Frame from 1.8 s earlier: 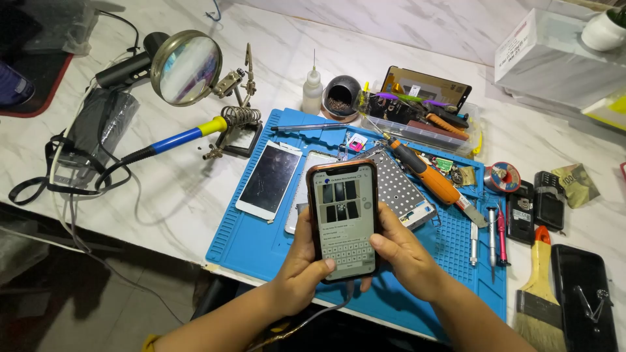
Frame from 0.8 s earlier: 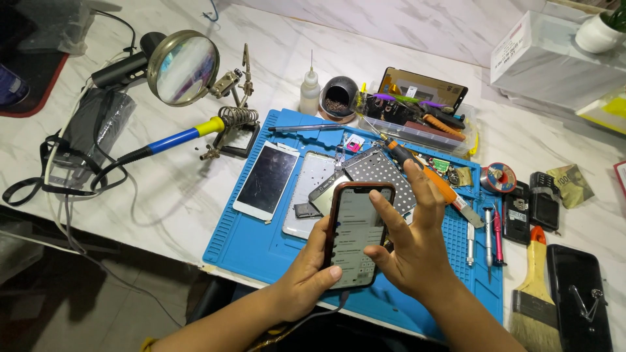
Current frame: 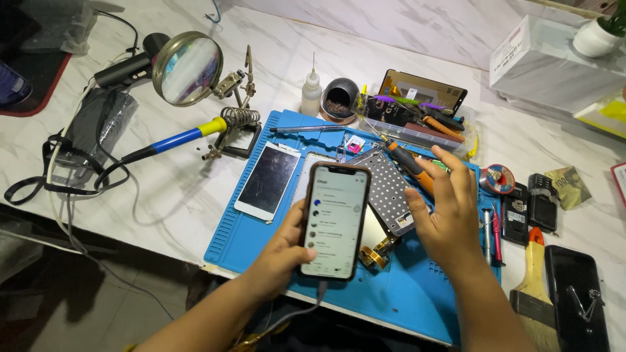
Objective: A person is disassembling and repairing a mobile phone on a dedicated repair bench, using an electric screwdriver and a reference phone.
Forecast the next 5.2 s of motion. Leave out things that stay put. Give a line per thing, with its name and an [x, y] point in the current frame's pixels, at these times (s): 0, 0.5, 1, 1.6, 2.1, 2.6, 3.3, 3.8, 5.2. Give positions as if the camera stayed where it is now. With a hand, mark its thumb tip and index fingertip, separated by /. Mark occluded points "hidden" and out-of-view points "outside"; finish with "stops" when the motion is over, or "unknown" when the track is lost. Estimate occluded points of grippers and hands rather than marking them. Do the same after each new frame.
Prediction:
smartphone in dark red case: [335, 221] [203, 194] [196, 210] [196, 212] [191, 217] stops
orange and black electric screwdriver: [413, 168] [413, 169] [408, 171] [415, 172] [452, 155] [531, 142] [512, 148] [456, 156] [472, 156]
black phone frame with white dots: [390, 190] [390, 190] [390, 190] [390, 190] [390, 190] [390, 190] [392, 193] [396, 192] [400, 200]
left hand: [315, 254]/[319, 197] [197, 242]/[184, 167] [176, 235]/[182, 188] [177, 197]/[174, 184] outside outside [388, 204]/[392, 139] [396, 184]/[404, 124] [389, 139]/[379, 152]
right hand: [412, 191]/[417, 163] [428, 174]/[434, 157] [427, 181]/[431, 165] [423, 187]/[428, 165] [454, 168]/[457, 140] [522, 156]/[517, 135] [466, 178]/[494, 150] [415, 184]/[431, 173] [420, 188]/[440, 178]

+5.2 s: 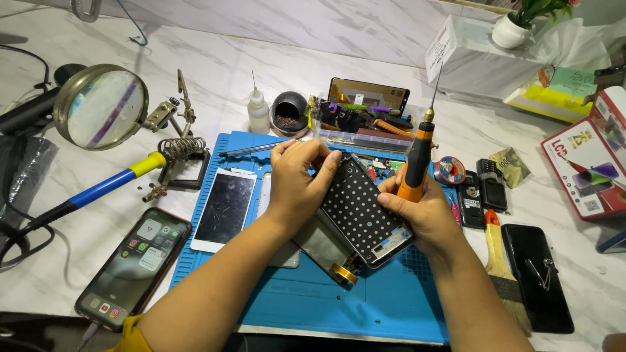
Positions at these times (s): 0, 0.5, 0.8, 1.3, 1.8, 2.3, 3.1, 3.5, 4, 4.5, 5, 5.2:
orange and black electric screwdriver: [418, 162] [413, 163] [410, 164] [424, 157] [427, 160] [421, 163] [377, 171] [394, 171] [367, 202] [357, 206] [353, 211] [352, 211]
black phone frame with white dots: [360, 209] [360, 208] [356, 207] [361, 192] [314, 160] [305, 138] [284, 144] [277, 141] [262, 133] [252, 126] stops
left hand: [338, 152]/[331, 166] [346, 158]/[330, 166] [337, 150]/[330, 165] [367, 181]/[363, 171] [304, 152]/[313, 145] [253, 122]/[295, 104] [243, 123]/[287, 111] [236, 122]/[277, 107] [215, 113]/[266, 94] [207, 115]/[255, 92] stops
right hand: [377, 196]/[394, 182] [374, 195]/[392, 181] [374, 193]/[392, 180] [387, 181]/[404, 172] [413, 166]/[415, 152] [396, 195]/[406, 147] [376, 215]/[377, 160] [384, 199]/[388, 166] [356, 210]/[360, 202] [352, 215]/[361, 212] [347, 219]/[356, 217] [346, 219]/[356, 217]

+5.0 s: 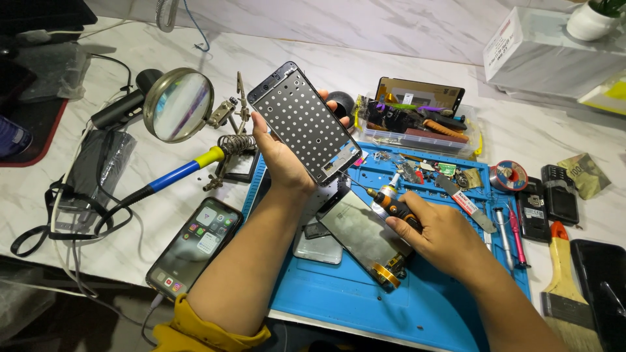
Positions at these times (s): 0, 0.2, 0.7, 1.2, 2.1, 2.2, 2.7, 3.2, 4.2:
orange and black electric screwdriver: [399, 210] [398, 210] [396, 209] [400, 211] [429, 201] [429, 201] [431, 200] [426, 207] [424, 214]
black phone frame with white dots: [304, 122] [305, 122] [306, 122] [310, 122] [337, 143] [338, 143] [344, 144] stops
left hand: [265, 110]/[310, 90] [266, 109]/[311, 89] [268, 108]/[314, 89] [272, 110]/[320, 93] [309, 114]/[357, 114] [309, 114]/[357, 115] [318, 118]/[365, 117] [327, 119]/[372, 122] [323, 119]/[370, 118]
right hand: [392, 218]/[401, 217] [391, 218]/[401, 217] [390, 217]/[400, 219] [391, 219]/[399, 214] [411, 209]/[423, 201] [412, 208]/[424, 201] [415, 204]/[431, 199] [412, 213]/[427, 205] [422, 221]/[428, 211]

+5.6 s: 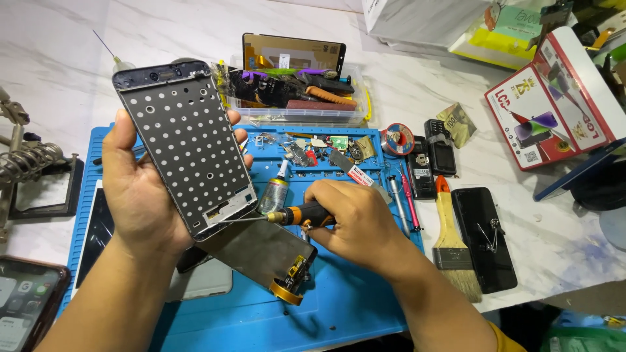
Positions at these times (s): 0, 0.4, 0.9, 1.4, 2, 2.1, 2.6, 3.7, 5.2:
orange and black electric screwdriver: [310, 214] [312, 216] [328, 221] [324, 215] stops
black phone frame with white dots: [186, 149] [191, 147] [212, 148] [215, 146] [211, 145] [212, 145] [208, 144] [209, 146] [214, 149]
left hand: [123, 116]/[219, 103] [137, 121]/[221, 105] [153, 118]/[244, 112] [161, 117]/[244, 113] [157, 115]/[241, 113] [157, 115]/[243, 113] [153, 115]/[238, 112] [156, 118]/[238, 115] [162, 118]/[245, 117]
right hand: [317, 225]/[314, 209] [315, 225]/[316, 213] [310, 246]/[338, 222] [314, 228]/[342, 220] [307, 230]/[334, 220] stops

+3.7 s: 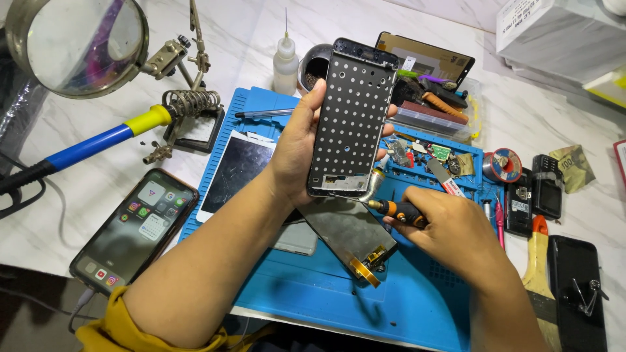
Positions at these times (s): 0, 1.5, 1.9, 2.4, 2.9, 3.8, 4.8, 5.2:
orange and black electric screwdriver: [407, 213] [410, 213] [407, 213] [403, 214] [405, 214] [403, 215] [393, 215] [395, 215]
right hand: [391, 223]/[423, 222] [392, 222]/[423, 222] [390, 223]/[420, 222] [387, 222]/[419, 222] [389, 224]/[420, 222] [390, 227]/[419, 224] [377, 224]/[406, 222] [378, 225]/[407, 222]

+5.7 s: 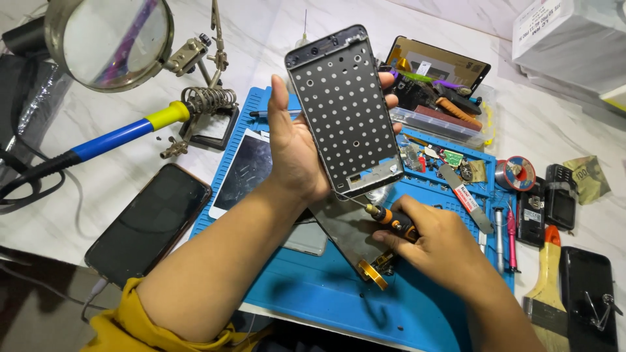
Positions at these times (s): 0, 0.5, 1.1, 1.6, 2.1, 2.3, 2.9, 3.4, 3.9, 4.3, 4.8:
orange and black electric screwdriver: [400, 224] [399, 220] [398, 219] [404, 216] [429, 196] [429, 196] [425, 199] [421, 203] [473, 183] [465, 187] [463, 187]
black phone frame with white dots: [344, 111] [317, 93] [318, 95] [318, 96] [315, 98] [315, 97] [313, 99] [326, 105] [398, 171] stops
left hand: [273, 79]/[382, 76] [243, 85]/[350, 53] [252, 91]/[345, 50] [253, 89]/[344, 49] [254, 81]/[336, 54] [254, 82]/[336, 54] [252, 77]/[332, 55] [274, 80]/[349, 57] [365, 118]/[439, 140] [365, 119]/[435, 132] [369, 123]/[436, 134]
right hand: [377, 239]/[397, 222] [376, 232]/[399, 224] [376, 230]/[399, 224] [382, 227]/[404, 218] [405, 205]/[431, 207] [404, 205]/[429, 208] [400, 207]/[420, 205] [397, 213]/[422, 212] [443, 187]/[465, 192] [438, 187]/[453, 190] [435, 187]/[453, 194]

